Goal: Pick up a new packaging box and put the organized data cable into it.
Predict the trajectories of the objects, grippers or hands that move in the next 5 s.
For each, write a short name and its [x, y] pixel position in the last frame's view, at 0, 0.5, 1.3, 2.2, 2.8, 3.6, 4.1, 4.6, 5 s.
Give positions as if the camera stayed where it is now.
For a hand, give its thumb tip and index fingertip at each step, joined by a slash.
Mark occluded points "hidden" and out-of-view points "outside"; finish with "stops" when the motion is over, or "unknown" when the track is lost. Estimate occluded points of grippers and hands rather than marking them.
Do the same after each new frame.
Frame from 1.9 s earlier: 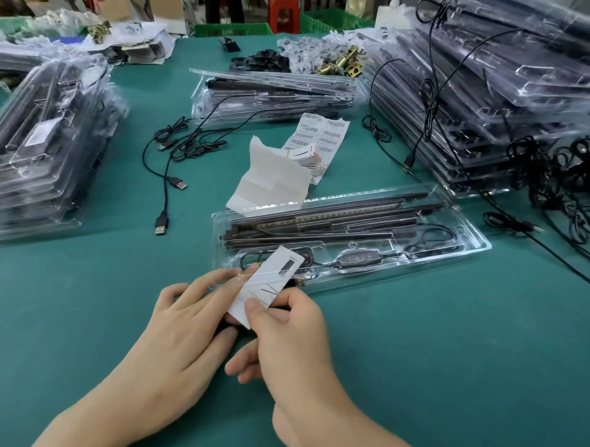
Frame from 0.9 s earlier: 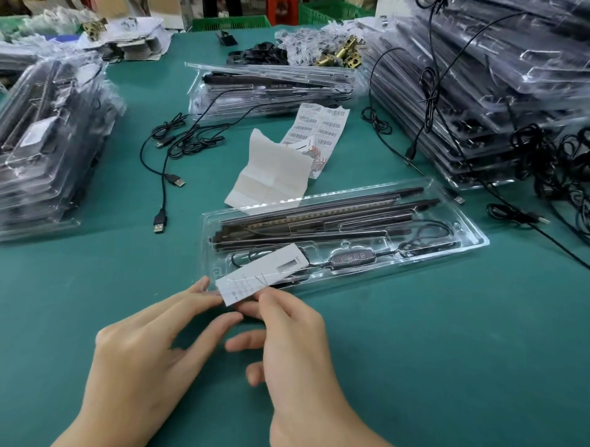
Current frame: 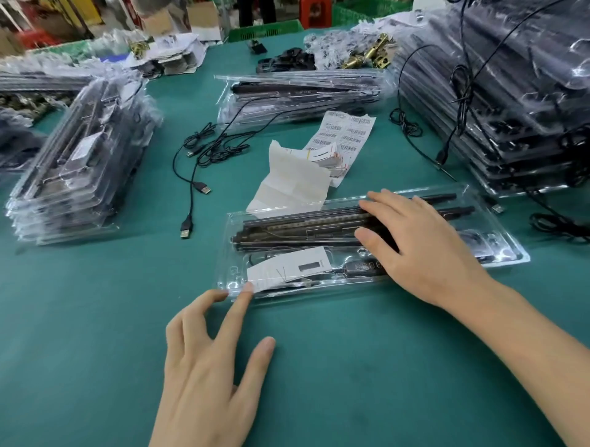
clear blister pack with black light bars and cable: [369, 241] [373, 240] [370, 248] [367, 248] [372, 242] [376, 297] [342, 306] [350, 302] [350, 300]
small white instruction card: [289, 268] [290, 268] [292, 281] [279, 285] [259, 290] [243, 288] [235, 287] [250, 286] [253, 284]
left hand: [266, 343]/[250, 292] [265, 320]/[255, 277] [253, 316]/[258, 308] [227, 318]/[226, 323] [233, 299]/[232, 296] [223, 275]/[234, 282] [201, 290]/[198, 296] [207, 279]/[203, 260] [259, 280]/[264, 243]
right hand: [359, 226]/[360, 199] [363, 237]/[361, 208] [351, 259]/[346, 219] [287, 326]/[284, 285] [283, 278]/[276, 288] [226, 268]/[239, 248] [229, 256]/[233, 242] [257, 292]/[259, 245] [254, 285]/[261, 251]

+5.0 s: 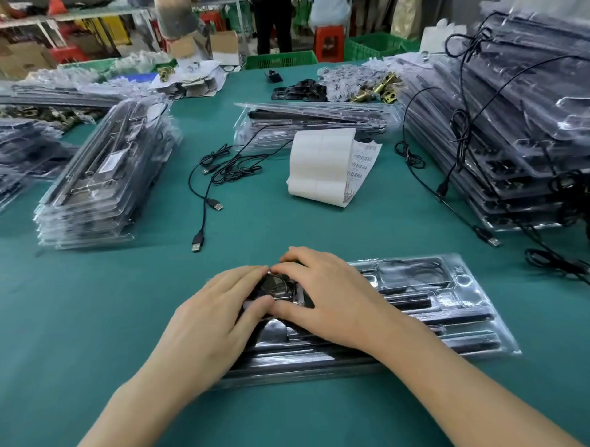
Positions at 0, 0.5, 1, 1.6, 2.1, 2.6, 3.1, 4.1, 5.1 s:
clear blister pack with black light bars and cable: [350, 321] [354, 323] [335, 317] [332, 316] [326, 316] stops
small white instruction card: [258, 300] [262, 297] [265, 295] [255, 292] [242, 292] hidden hidden hidden hidden
strip of barcode labels: [330, 168] [330, 168] [330, 168] [330, 168] [332, 191] [307, 217] [290, 218] [305, 210] [304, 215]
left hand: [265, 296]/[272, 261] [291, 290]/[285, 270] [311, 285]/[310, 269] [318, 121]/[285, 114] [298, 150]/[302, 164] [276, 252]/[270, 240] [265, 244]/[252, 234] [278, 249]/[270, 233] [262, 247]/[265, 250]
right hand: [260, 300]/[268, 268] [315, 273]/[316, 266] [328, 269]/[330, 259] [320, 267]/[320, 259] [322, 267]/[321, 258] [341, 254]/[319, 255] [292, 232]/[297, 210] [281, 246]/[282, 214] [280, 248]/[283, 228]

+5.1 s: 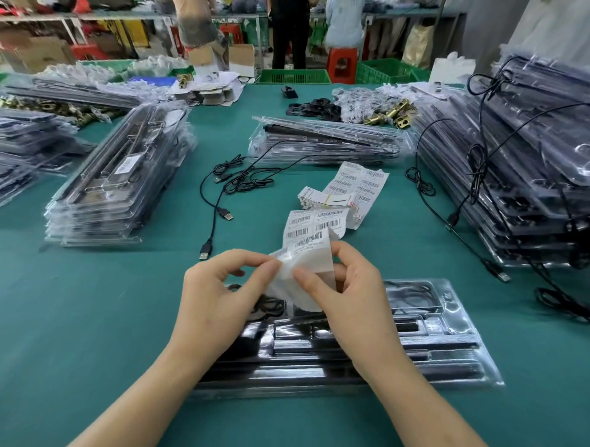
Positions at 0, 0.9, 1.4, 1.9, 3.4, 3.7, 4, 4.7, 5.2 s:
clear blister pack with black light bars and cable: [336, 338] [336, 338] [336, 338] [336, 338] [324, 339] stops
strip of barcode labels: [318, 235] [326, 222] stops
single barcode sticker: hidden [279, 319] [342, 277] [319, 275] [410, 293] [408, 293] [409, 294] hidden hidden
left hand: [276, 264]/[278, 268] [254, 294]/[275, 282] [288, 274]/[302, 279] [308, 292]/[309, 306] [393, 320]/[399, 289] [396, 324]/[396, 288] [396, 324]/[396, 290] [257, 313]/[263, 271] [248, 323]/[256, 271]
right hand: [294, 268]/[299, 247] [288, 279]/[278, 322] [354, 288]/[344, 294] [324, 330]/[317, 291] [411, 280]/[420, 296] [412, 281]/[421, 298] [414, 282]/[422, 297] [383, 330]/[371, 279] [385, 337]/[376, 277]

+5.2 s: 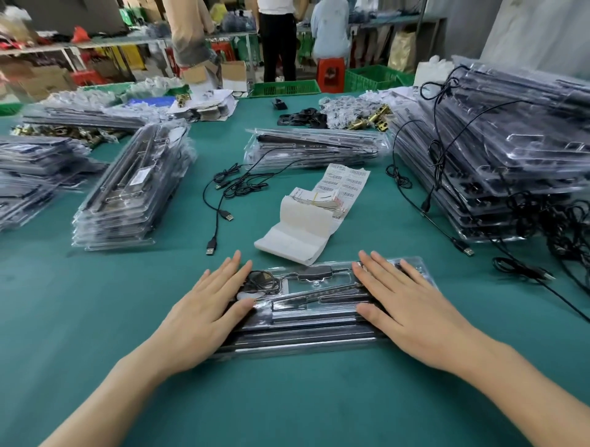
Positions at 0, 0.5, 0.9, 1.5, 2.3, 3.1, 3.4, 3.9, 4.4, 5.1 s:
clear blister pack with black light bars and cable: [318, 308] [320, 309] [328, 324] [333, 283] [327, 252] [128, 135] [136, 154] [137, 161] [147, 147] [147, 147]
small white instruction card: hidden [253, 288] [253, 298] [254, 244] [241, 228] hidden hidden hidden hidden hidden
single barcode sticker: hidden [377, 271] [402, 284] [395, 257] [372, 211] [128, 170] [134, 168] [142, 164] stops
left hand: [249, 297]/[254, 258] [215, 291]/[226, 271] [210, 306]/[221, 276] [218, 237]/[224, 223] [194, 226]/[205, 213] [131, 225]/[89, 210] [86, 220]/[62, 212] [92, 215]/[67, 207] [94, 209]/[71, 195] [307, 137]/[297, 126]
right hand: [362, 301]/[356, 255] [357, 287]/[356, 264] [374, 302]/[371, 274] [392, 264]/[392, 262] [374, 217]/[371, 223] [138, 138]/[140, 147] [138, 158]/[145, 172] [140, 165]/[173, 169] [254, 170]/[258, 166] [315, 223]/[314, 205]

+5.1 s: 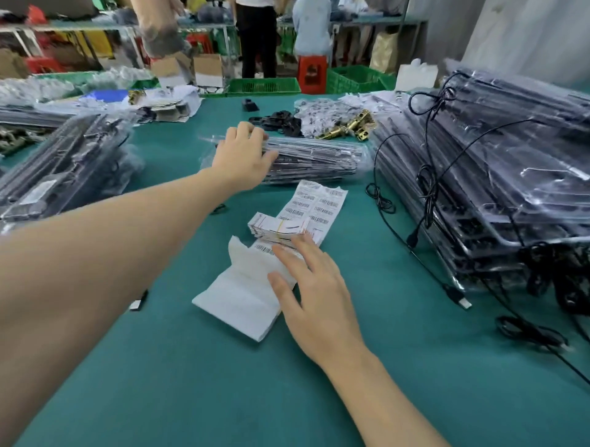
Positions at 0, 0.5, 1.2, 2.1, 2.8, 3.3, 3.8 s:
strip of barcode labels: [272, 258] [273, 257] [275, 255] [276, 255] [273, 257] [264, 261] [264, 244]
banded bundle of white cards: [278, 229] [283, 228] [283, 226] [286, 225] [282, 232] [274, 234] [265, 238]
clear blister pack with black light bars: [288, 152] [294, 154] [293, 153] [291, 135] outside [223, 251] [245, 281]
bundled black USB cable: [196, 208] [196, 208] [196, 208] [198, 205] outside [84, 442] hidden
left hand: [272, 151]/[261, 136] [268, 161]/[283, 144] [284, 169]/[283, 148] [270, 136]/[284, 123] [54, 4]/outside [143, 293]/[184, 250] [193, 320]/[237, 276]
right hand: [275, 271]/[275, 243] [277, 267]/[279, 239] [277, 266]/[280, 240] [279, 265]/[283, 242] [261, 291]/[274, 254] [248, 266]/[279, 239] [275, 333]/[267, 309]

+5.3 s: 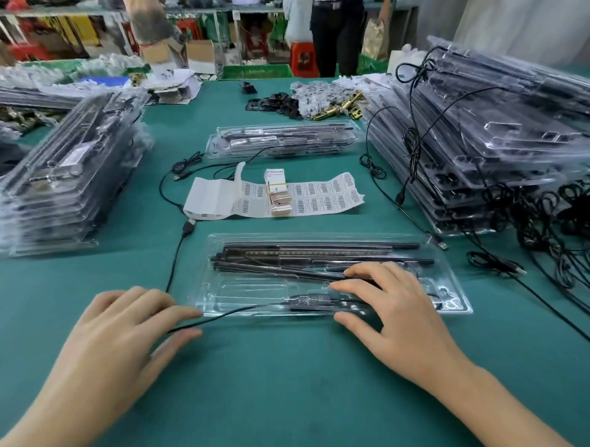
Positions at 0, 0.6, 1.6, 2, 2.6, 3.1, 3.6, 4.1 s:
bundled black USB cable: [198, 323] [255, 315] [153, 318] [147, 341] [143, 364] [142, 373] stops
left hand: [193, 322]/[194, 311] [253, 321]/[248, 304] [246, 316]/[263, 302] [190, 352]/[187, 327] [166, 390]/[167, 369] [290, 339]/[304, 305] [287, 329]/[301, 309] [289, 327]/[297, 309]
right hand: [339, 312]/[335, 287] [345, 303]/[335, 289] [311, 299]/[308, 296] [308, 309]/[305, 294] [294, 302]/[291, 297] [341, 296]/[339, 288] [326, 298]/[332, 299] [323, 303]/[326, 297]

